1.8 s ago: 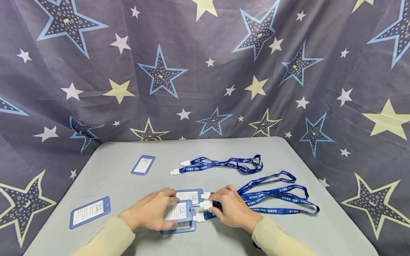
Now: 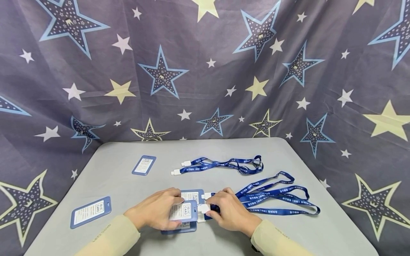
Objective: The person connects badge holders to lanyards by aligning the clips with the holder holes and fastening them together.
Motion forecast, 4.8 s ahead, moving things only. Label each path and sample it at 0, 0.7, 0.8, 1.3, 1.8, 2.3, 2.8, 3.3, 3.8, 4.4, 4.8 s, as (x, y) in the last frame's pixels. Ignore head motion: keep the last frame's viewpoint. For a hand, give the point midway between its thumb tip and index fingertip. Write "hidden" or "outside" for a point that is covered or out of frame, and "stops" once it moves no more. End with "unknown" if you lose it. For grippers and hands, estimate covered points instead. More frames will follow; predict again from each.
blue badge holder: (181, 211) (182, 212) (182, 212) (182, 213) (183, 214) (183, 213) (181, 211) (174, 209) (168, 208) (163, 209) (160, 208)
blue lanyard with white clip: (248, 187) (247, 187) (247, 187) (247, 189) (247, 189) (247, 189) (245, 190) (243, 194) stops
left hand: (178, 211) (179, 212) (179, 212) (178, 214) (179, 215) (181, 213) (178, 210) (172, 208) (166, 207) (161, 207) (158, 206)

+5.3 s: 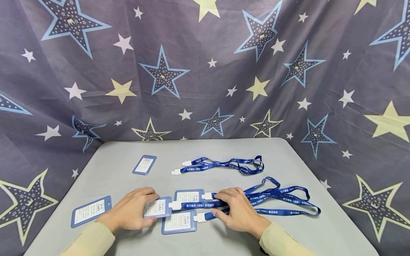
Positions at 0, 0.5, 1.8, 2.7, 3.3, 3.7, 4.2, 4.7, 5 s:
blue badge holder: (155, 208) (151, 208) (146, 211) stops
blue lanyard with white clip: (221, 203) (219, 203) (217, 204) (214, 206) stops
left hand: (153, 206) (149, 206) (144, 209) (145, 207) (139, 207) (134, 208) (134, 211) (137, 214) (138, 213)

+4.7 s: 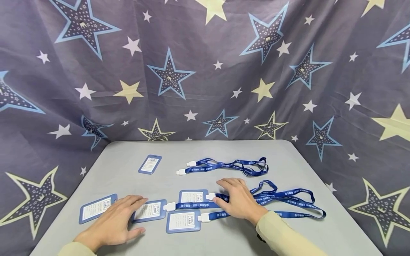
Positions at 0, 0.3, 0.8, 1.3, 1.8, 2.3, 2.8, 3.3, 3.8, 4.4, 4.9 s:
right hand: (210, 189) (206, 187) (201, 183) (195, 179) (188, 174) (181, 171) (179, 173) (178, 176) (179, 178) (183, 175) (189, 177)

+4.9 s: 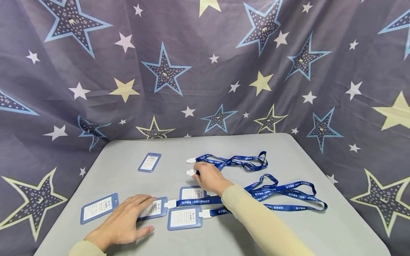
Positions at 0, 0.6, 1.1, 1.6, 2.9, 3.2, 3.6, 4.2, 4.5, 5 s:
blue badge holder: (99, 208) (99, 208) (99, 208) (99, 208) (99, 208) (103, 207) (102, 207) (104, 209) (105, 210) (112, 207)
blue lanyard with white clip: (226, 164) (227, 163) (229, 164) (230, 164) (233, 164) stops
left hand: (151, 211) (151, 211) (153, 210) (149, 207) (110, 205) (104, 204) (100, 205) (100, 208) (102, 210) (110, 208)
right hand: (189, 174) (193, 176) (195, 178) (198, 179) (205, 180) (206, 180) (208, 180) stops

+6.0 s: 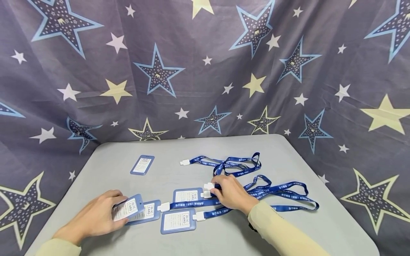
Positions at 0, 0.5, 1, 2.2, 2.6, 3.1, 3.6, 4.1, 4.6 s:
blue badge holder: (126, 209) (135, 208) (141, 208) (154, 206) (157, 206) (163, 206) (165, 206) (168, 205) (171, 205)
left hand: (125, 208) (133, 206) (139, 206) (151, 205) (155, 205) (160, 205) (163, 204) (166, 203) (168, 204)
right hand: (205, 187) (205, 187) (204, 188) (204, 192) (203, 193) (202, 195) stops

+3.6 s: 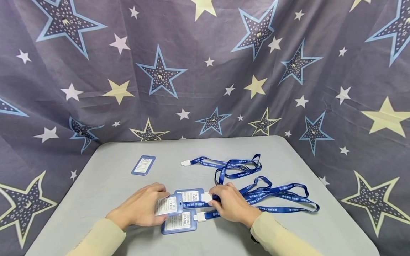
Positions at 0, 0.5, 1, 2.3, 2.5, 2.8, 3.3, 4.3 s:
blue badge holder: (167, 206) (169, 206) (172, 205) (175, 205) (176, 205) (177, 205) (179, 206) (181, 206)
left hand: (164, 204) (167, 203) (169, 204) (173, 204) (174, 204) (174, 204) (176, 204) (178, 206)

